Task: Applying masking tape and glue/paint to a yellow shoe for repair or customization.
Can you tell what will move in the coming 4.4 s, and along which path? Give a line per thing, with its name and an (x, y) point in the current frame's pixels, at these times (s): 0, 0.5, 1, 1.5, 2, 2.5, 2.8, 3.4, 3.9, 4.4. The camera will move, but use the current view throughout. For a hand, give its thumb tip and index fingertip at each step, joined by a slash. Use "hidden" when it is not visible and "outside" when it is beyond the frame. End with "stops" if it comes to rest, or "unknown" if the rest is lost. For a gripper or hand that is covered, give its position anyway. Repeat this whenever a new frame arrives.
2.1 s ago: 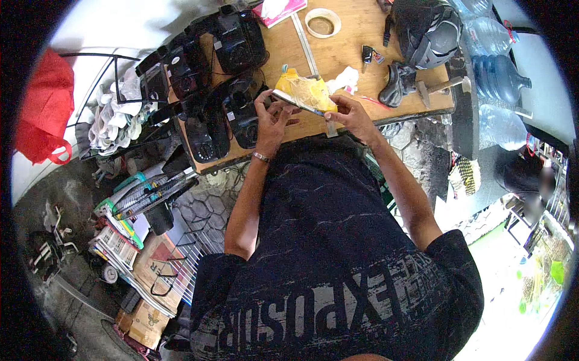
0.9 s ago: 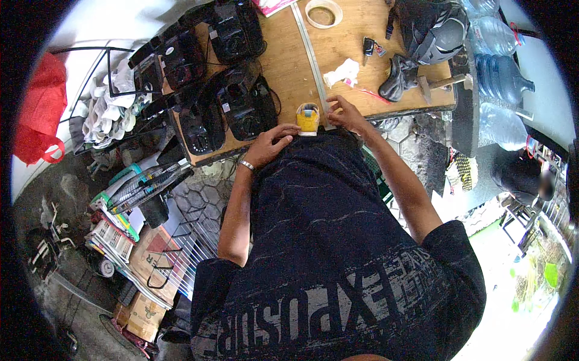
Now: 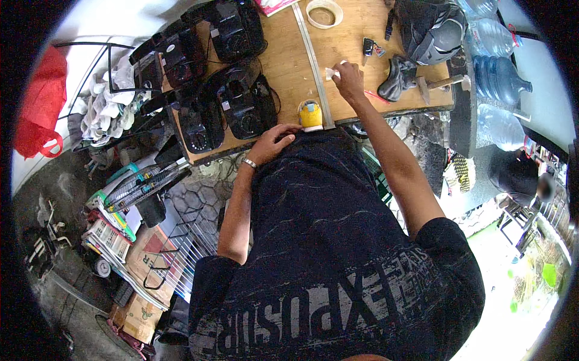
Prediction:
small yellow shoe: (310, 115) (289, 94) (294, 79) (294, 79) (291, 88) (284, 83) (295, 82) (296, 97) (294, 91) (294, 91)
crumpled white tissue: (333, 73) (334, 85) (345, 102) (328, 102) (337, 109) (336, 109) (336, 109) (329, 104) (324, 116) (315, 95)
left hand: (294, 137)/(298, 128) (280, 102)/(273, 104) (275, 108)/(273, 108) (261, 76)/(288, 79) (239, 90)/(268, 72) (299, 131)/(291, 115) (303, 109)/(298, 101) (290, 115)/(293, 101) (323, 103)/(322, 104) (322, 91)/(316, 86)
right hand: (334, 78)/(335, 69) (334, 88)/(337, 80) (308, 97)/(320, 80) (316, 98)/(321, 82) (327, 110)/(343, 95) (351, 90)/(353, 80) (349, 91)/(351, 82) (332, 111)/(338, 108) (339, 109)/(337, 111) (369, 108)/(366, 107)

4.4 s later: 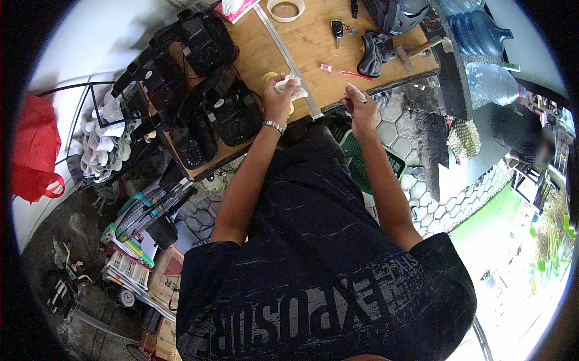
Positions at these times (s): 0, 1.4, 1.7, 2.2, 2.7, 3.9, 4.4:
red toothbrush: (346, 73) (346, 73) (346, 73) (346, 73) (346, 73) (291, 5) (301, 101)
small white tissue piece: (356, 93) (291, 120) (284, 106) (285, 104) (287, 101) stops
left hand: (299, 81)/(292, 78) (288, 122)/(283, 114) (271, 122)/(267, 114) (285, 111)/(285, 100) (289, 108)/(289, 100) (287, 110)/(287, 103) (285, 109)/(284, 100)
right hand: (350, 87)/(347, 87) (303, 114)/(302, 111) (290, 101)/(294, 100) (288, 98)/(296, 94) (296, 96)/(302, 93) (301, 8)/(301, 5) (315, 107)/(312, 109)

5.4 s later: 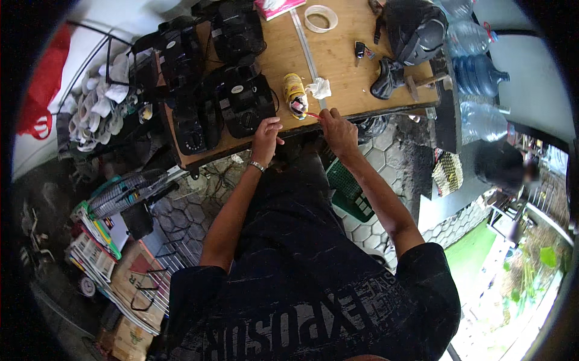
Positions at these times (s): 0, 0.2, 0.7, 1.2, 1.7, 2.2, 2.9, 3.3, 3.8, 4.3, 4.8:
red toothbrush: (309, 113) (311, 107) (353, 79) (356, 86) stops
crumpled white tissue: (319, 88) (319, 88) (319, 88) (319, 88) (304, 114) (293, 112) (291, 111) (294, 113) (297, 110) (296, 111) (305, 112)
left hand: (277, 124)/(278, 118) (270, 137)/(273, 131) (289, 131)/(289, 124) (283, 119)/(283, 116) (291, 114)/(292, 112) (291, 117)/(291, 115) (296, 117)/(292, 114) (294, 117)/(289, 115) (291, 115)/(288, 114) (282, 115)/(284, 112) (269, 86)/(294, 85)
right hand: (323, 120)/(328, 117) (329, 113)/(331, 108) (363, 88)/(365, 85) (343, 91)/(349, 87) (309, 109)/(310, 107) (304, 108)/(303, 103) (300, 114)/(301, 106) (299, 118)/(298, 107) (306, 110)/(307, 102) (295, 122)/(308, 103) (299, 126)/(305, 104)

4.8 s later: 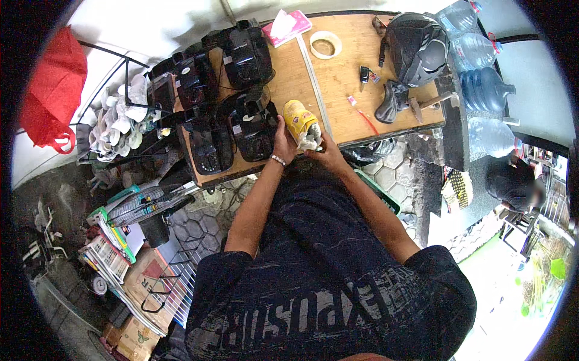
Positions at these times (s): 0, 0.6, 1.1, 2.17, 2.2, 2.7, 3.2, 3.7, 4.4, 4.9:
small yellow shoe: (301, 124) (278, 108) (241, 105) (144, 150) (141, 153) (132, 163) (148, 160) (177, 176) (323, 146) (329, 131)
red toothbrush: (363, 115) (362, 106) (333, 46) (244, 131) (241, 134) (208, 136) (218, 129) (301, 110) (367, 110) (367, 110)
crumpled white tissue: (310, 139) (299, 119) (276, 105) (195, 134) (192, 137) (186, 146) (182, 137) (203, 169) (322, 165) (325, 147)
left hand: (277, 115)/(300, 113) (246, 116)/(273, 93) (206, 132)/(225, 91) (122, 186)/(132, 131) (120, 188)/(129, 132) (112, 198)/(116, 136) (126, 187)/(136, 141) (158, 188)/(168, 158) (305, 127)/(326, 132) (316, 118)/(327, 119)
right hand: (305, 152)/(311, 131) (366, 114)/(370, 110) (343, 50)/(346, 49) (267, 110)/(266, 101) (265, 111)/(264, 100) (233, 124)/(241, 115) (238, 129)/(242, 116) (318, 119)/(318, 115) (352, 114)/(350, 112) (345, 119)/(334, 117)

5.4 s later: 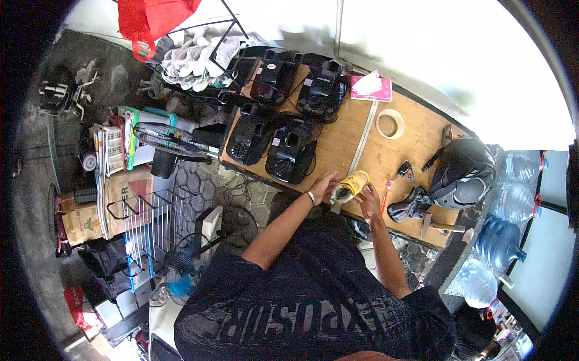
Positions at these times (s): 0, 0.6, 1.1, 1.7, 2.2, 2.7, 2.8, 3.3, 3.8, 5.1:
white tissue sheet: hidden hidden hidden hidden hidden outside outside (180, 107) (179, 124) (227, 148)
left hand: (335, 173)/(341, 176) (264, 170)/(274, 168) (146, 69)/(151, 62) (108, 12)/(107, 9) outside outside outside (172, 106)/(174, 94) (169, 117)/(169, 108) (228, 139)/(239, 134)
right hand: (364, 186)/(364, 181) (387, 205)/(384, 199) (317, 222)/(316, 223) (323, 208)/(320, 209) (327, 217)/(325, 217) (318, 219)/(314, 220) (316, 217)/(313, 219) (183, 96)/(199, 80) (205, 104)/(205, 109) (232, 119)/(240, 124)

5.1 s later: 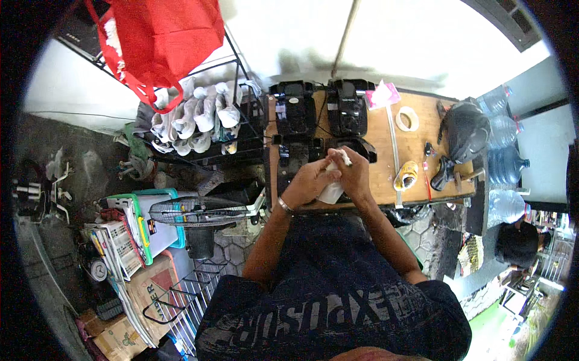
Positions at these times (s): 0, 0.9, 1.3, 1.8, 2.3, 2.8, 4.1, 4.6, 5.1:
white tissue sheet: (334, 183) (351, 185) (372, 191) (394, 203) (407, 187) (403, 182) (397, 188) stops
left hand: (340, 173)/(336, 167) (137, 6)/(124, 4) (384, 190)/(380, 176) (390, 201)/(388, 200) (404, 185)/(400, 182) (404, 183)/(400, 182) (393, 191)/(391, 191) (392, 189)/(388, 189) (391, 188)/(387, 186)
right hand: (332, 152)/(333, 156) (358, 180)/(357, 177) (377, 190)/(378, 190) (402, 203)/(400, 198) (413, 189)/(412, 187) (407, 187)/(408, 183) (401, 189)/(398, 195) (399, 192)/(397, 194) (416, 171)/(415, 169)

